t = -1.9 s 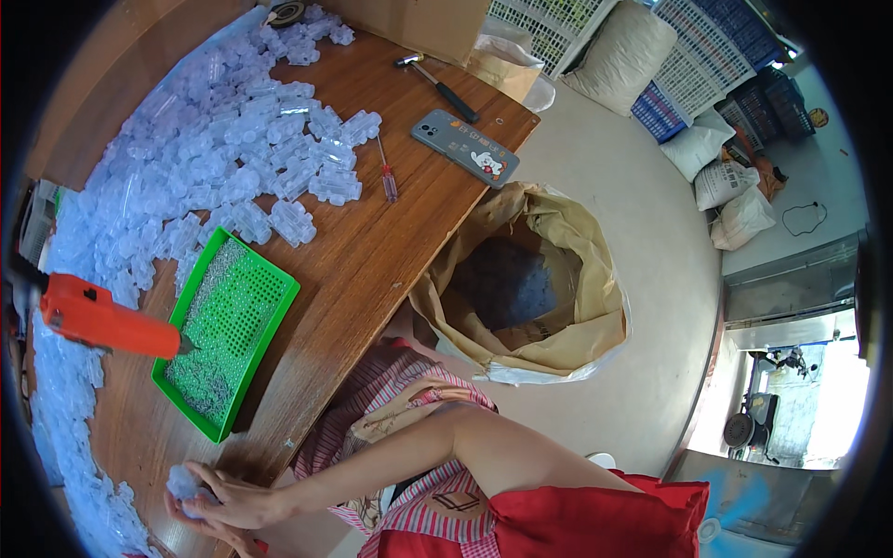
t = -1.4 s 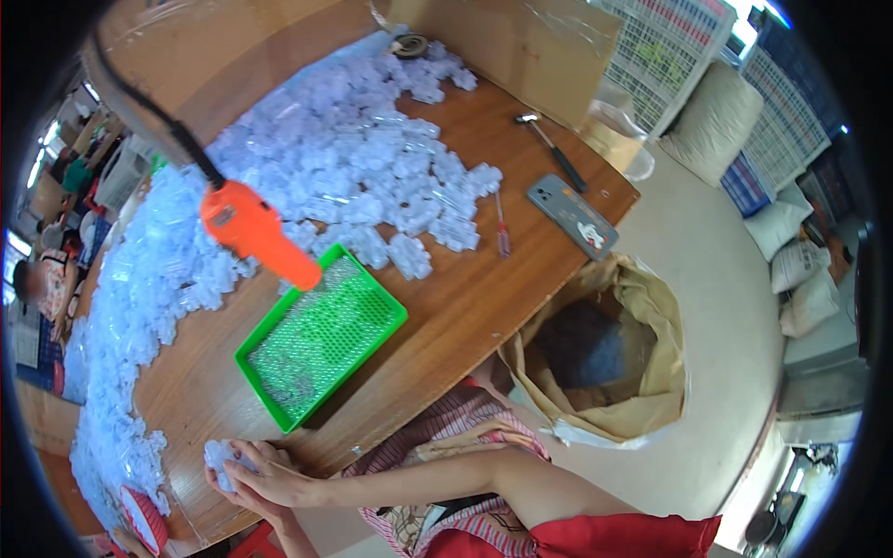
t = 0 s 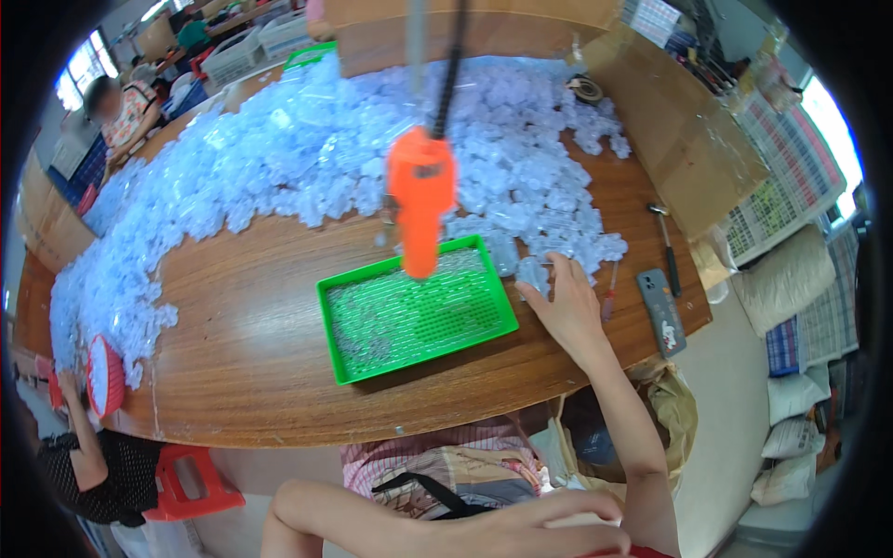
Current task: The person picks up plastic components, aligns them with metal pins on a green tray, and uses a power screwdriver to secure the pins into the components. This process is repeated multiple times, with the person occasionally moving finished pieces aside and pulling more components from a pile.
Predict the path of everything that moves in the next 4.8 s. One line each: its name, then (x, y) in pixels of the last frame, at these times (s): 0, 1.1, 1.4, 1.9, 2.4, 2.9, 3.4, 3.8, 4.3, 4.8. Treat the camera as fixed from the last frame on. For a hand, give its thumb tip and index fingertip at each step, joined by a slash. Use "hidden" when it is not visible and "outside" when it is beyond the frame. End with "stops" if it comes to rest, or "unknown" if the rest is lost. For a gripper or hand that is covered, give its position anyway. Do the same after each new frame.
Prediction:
translucent plastic component: (534, 275) (468, 389) (407, 407) (370, 410) (365, 406) (363, 401) (364, 400) (363, 398) (368, 400) (392, 388)
translucent plastic component: hidden hidden hidden (537, 320) (544, 334) (507, 368) (423, 385) (423, 380) (442, 380) (452, 371)
left hand: outside (468, 417)/(467, 362) (413, 428)/(393, 394) (378, 431)/(355, 397) (370, 426)/(346, 388) (372, 424)/(325, 377) (371, 419)/(334, 376) (373, 418)/(328, 374) (377, 419)/(333, 374) (389, 408)/(375, 386)
right hand: (527, 290)/(548, 259) (493, 363)/(483, 371) (585, 235)/(605, 212) (532, 289)/(541, 272) (531, 352)/(551, 320) (516, 390)/(515, 354) (445, 401)/(425, 383) (440, 400)/(432, 381) (441, 403)/(457, 373) (443, 403)/(431, 391)

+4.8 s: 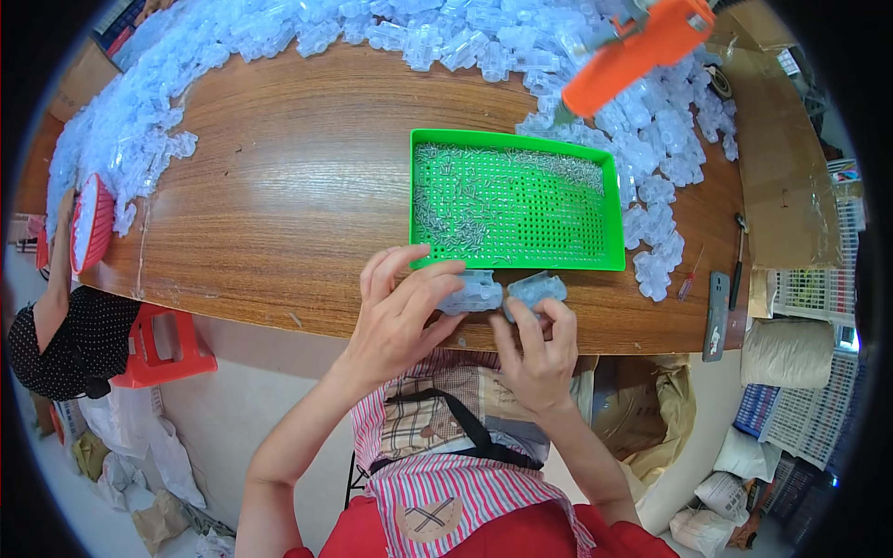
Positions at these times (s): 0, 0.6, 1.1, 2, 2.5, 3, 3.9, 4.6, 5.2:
orange power screwdriver: (639, 56) (639, 56) (683, 101) (630, 219) (626, 224) (612, 342) (636, 299) (695, 277) (649, 249)
translucent plastic component: (472, 292) (468, 285) (489, 282) (487, 285) (484, 285) (485, 283) (486, 283) (323, 245) (323, 245)
translucent plastic component: (536, 293) (537, 306) (558, 305) (558, 305) (558, 305) (558, 305) (558, 305) (575, 304) (486, 285)
left hand: (452, 313)/(455, 284) (462, 306)/(463, 262) (483, 312)/(489, 241) (485, 315)/(480, 262) (483, 316)/(475, 260) (490, 313)/(481, 255) (493, 315)/(481, 251) (566, 338)/(566, 290) (482, 313)/(494, 248)
right hand: (510, 325)/(512, 309) (520, 326)/(543, 298) (710, 104)/(707, 64) (662, 215)/(562, 187) (657, 228)/(553, 190) (681, 480)/(581, 302) (746, 398)/(607, 235) (738, 298)/(645, 220) (666, 255)/(577, 195)

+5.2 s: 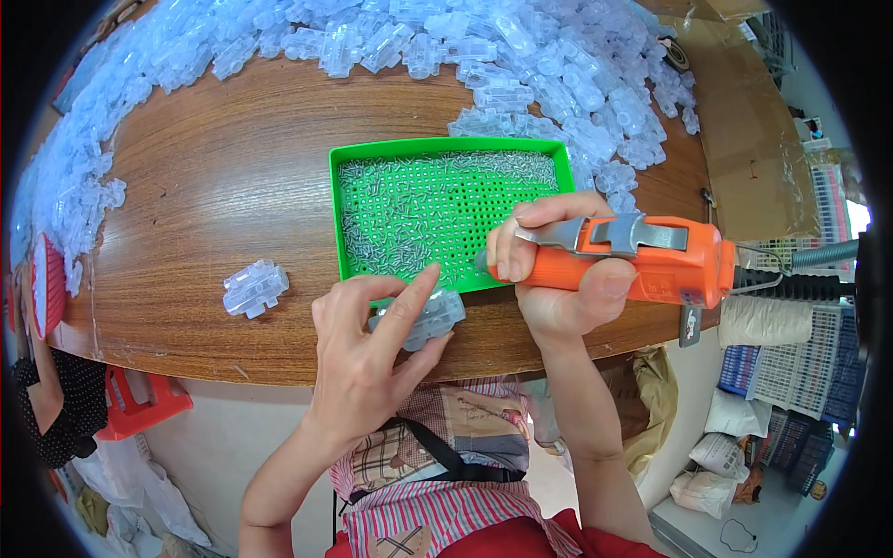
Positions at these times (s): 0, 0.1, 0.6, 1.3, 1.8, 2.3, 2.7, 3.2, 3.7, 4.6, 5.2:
orange power screwdriver: (614, 258) (608, 254) (643, 328) (542, 445) (673, 353) (763, 293) (791, 326) (781, 326) (649, 245) (587, 212) (625, 402)
translucent plastic component: (426, 317) (430, 313) (433, 317) (443, 316) (428, 316) (295, 243) stops
translucent plastic component: hidden hidden hidden hidden hidden hidden hidden (619, 281) (368, 344) (458, 317) (442, 311)
left hand: (430, 341)/(430, 274) (434, 337)/(418, 250) (454, 339)/(397, 225) (462, 336)/(422, 246) (439, 335)/(418, 276) (336, 279)/(322, 224) (592, 283)/(618, 250) (600, 281)/(610, 256) (372, 378)/(377, 315) (426, 332)/(453, 279) (442, 337)/(428, 238)
right hand: (637, 281)/(521, 204) (635, 279)/(519, 206) (740, 412)/(606, 269) outside/(482, 394) (788, 442)/(661, 286) (801, 312)/(734, 227) (826, 351)/(777, 263) (824, 366)/(780, 263) (695, 267)/(580, 184) (625, 220)/(521, 171) (697, 529)/(582, 353)

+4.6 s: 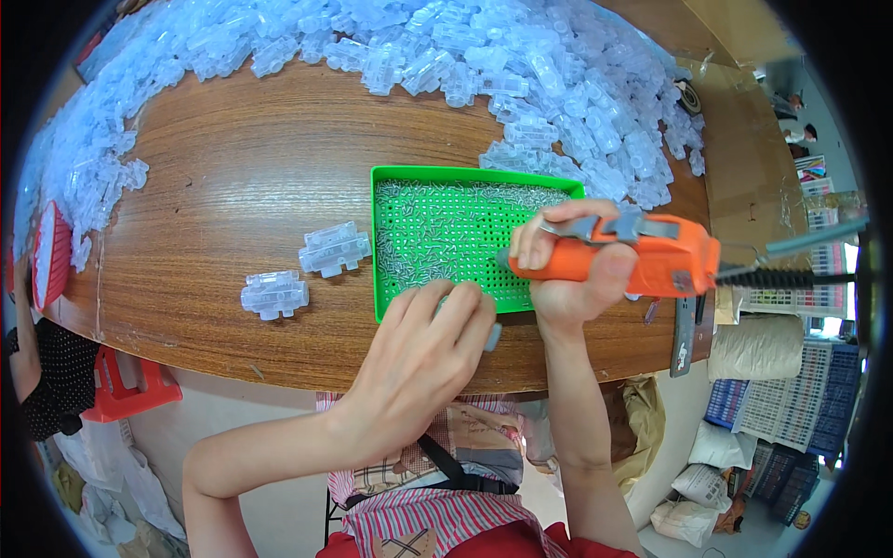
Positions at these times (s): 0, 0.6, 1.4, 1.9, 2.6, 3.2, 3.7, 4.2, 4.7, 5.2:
orange power screwdriver: (614, 254) (576, 425) (557, 467) (769, 333) (800, 371) (771, 350) (645, 289) (618, 271) (618, 392) (685, 419)
translucent plastic component: (487, 335) (476, 327) (475, 327) (252, 224) (244, 238) stops
translucent plastic component: hidden hidden hidden hidden hidden (480, 298) (459, 334) (450, 327) (440, 332) (409, 338)
left hand: (453, 347)/(484, 300) (464, 352)/(467, 260) (464, 352)/(472, 285) (245, 245)/(238, 192) (584, 277)/(601, 231) (455, 312)/(468, 214) (442, 350)/(481, 289) (450, 356)/(439, 246) (458, 357)/(448, 252) (411, 355)/(453, 296)
right hand: (646, 265)/(558, 211) (696, 515)/(613, 369) (627, 488)/(544, 356) (767, 346)/(698, 270) (772, 379)/(734, 310) (762, 351)/(701, 280) (654, 297)/(566, 230) (650, 279)/(555, 223) (734, 449)/(651, 312) (756, 461)/(708, 335)

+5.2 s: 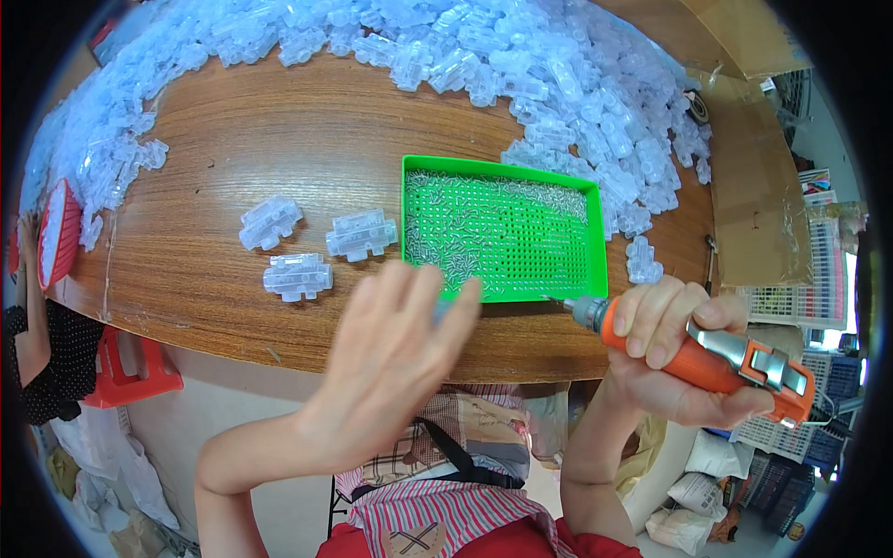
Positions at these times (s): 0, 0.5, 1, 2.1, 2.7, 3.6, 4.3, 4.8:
orange power screwdriver: (705, 357) (665, 371) (568, 355) (688, 188) (678, 107) stops
translucent plastic component: (441, 312) (492, 310) (488, 313) (317, 223) (295, 219) stops
translucent plastic component: hidden hidden hidden hidden hidden hidden (629, 251) (620, 267)
left hand: (431, 338)/(474, 281) (473, 335)/(499, 229) (475, 337)/(492, 242) (339, 249)/(345, 208) (515, 164)/(493, 142) (147, 168)/(155, 170) unknown
right hand: (761, 433)/(712, 311) (736, 476)/(688, 343) (676, 476)/(594, 335) (744, 217)/(648, 155) (543, 146)/(547, 145) (665, 273)/(657, 268) (656, 284)/(666, 266) (594, 282)/(630, 254)

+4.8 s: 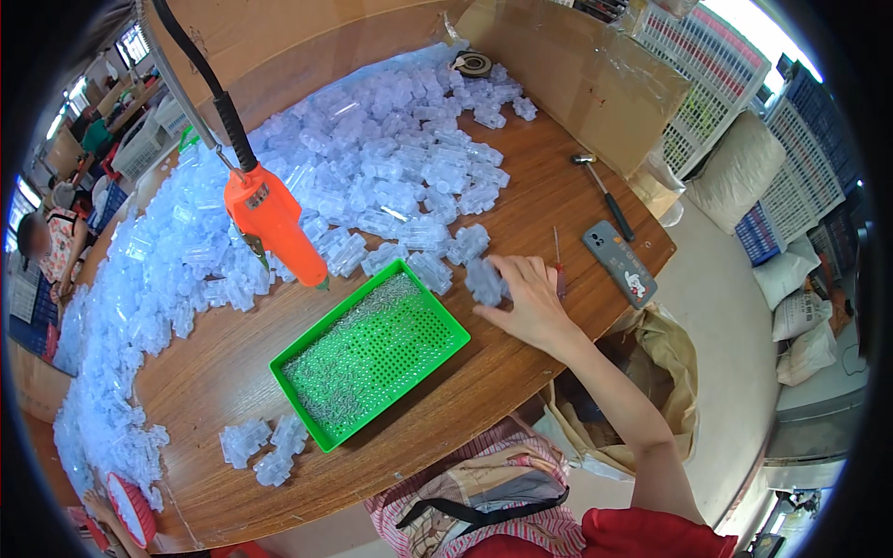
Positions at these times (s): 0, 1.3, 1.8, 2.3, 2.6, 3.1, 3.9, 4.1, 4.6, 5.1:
orange power screwdriver: (275, 226) (328, 237) (336, 322) (348, 315) (346, 344) (317, 469) (406, 259) (413, 231) (312, 176) (312, 176)
translucent plastic component: (484, 282) (385, 423) (386, 420) (390, 419) (386, 420) (384, 421) (305, 429) (243, 436) stops
translucent plastic component: (475, 318) (475, 318) (475, 318) (475, 318) (475, 318) (475, 318) (475, 318) (475, 318) (487, 322) (408, 394)
right hand: (475, 312)/(487, 260) (314, 269)/(309, 220) (332, 339)/(318, 317) (337, 338)/(323, 318) (351, 367)/(316, 321) (415, 511)/(339, 426) (382, 305)/(349, 271) (418, 286)/(389, 252) (491, 333)/(493, 305) (420, 354)/(424, 364)

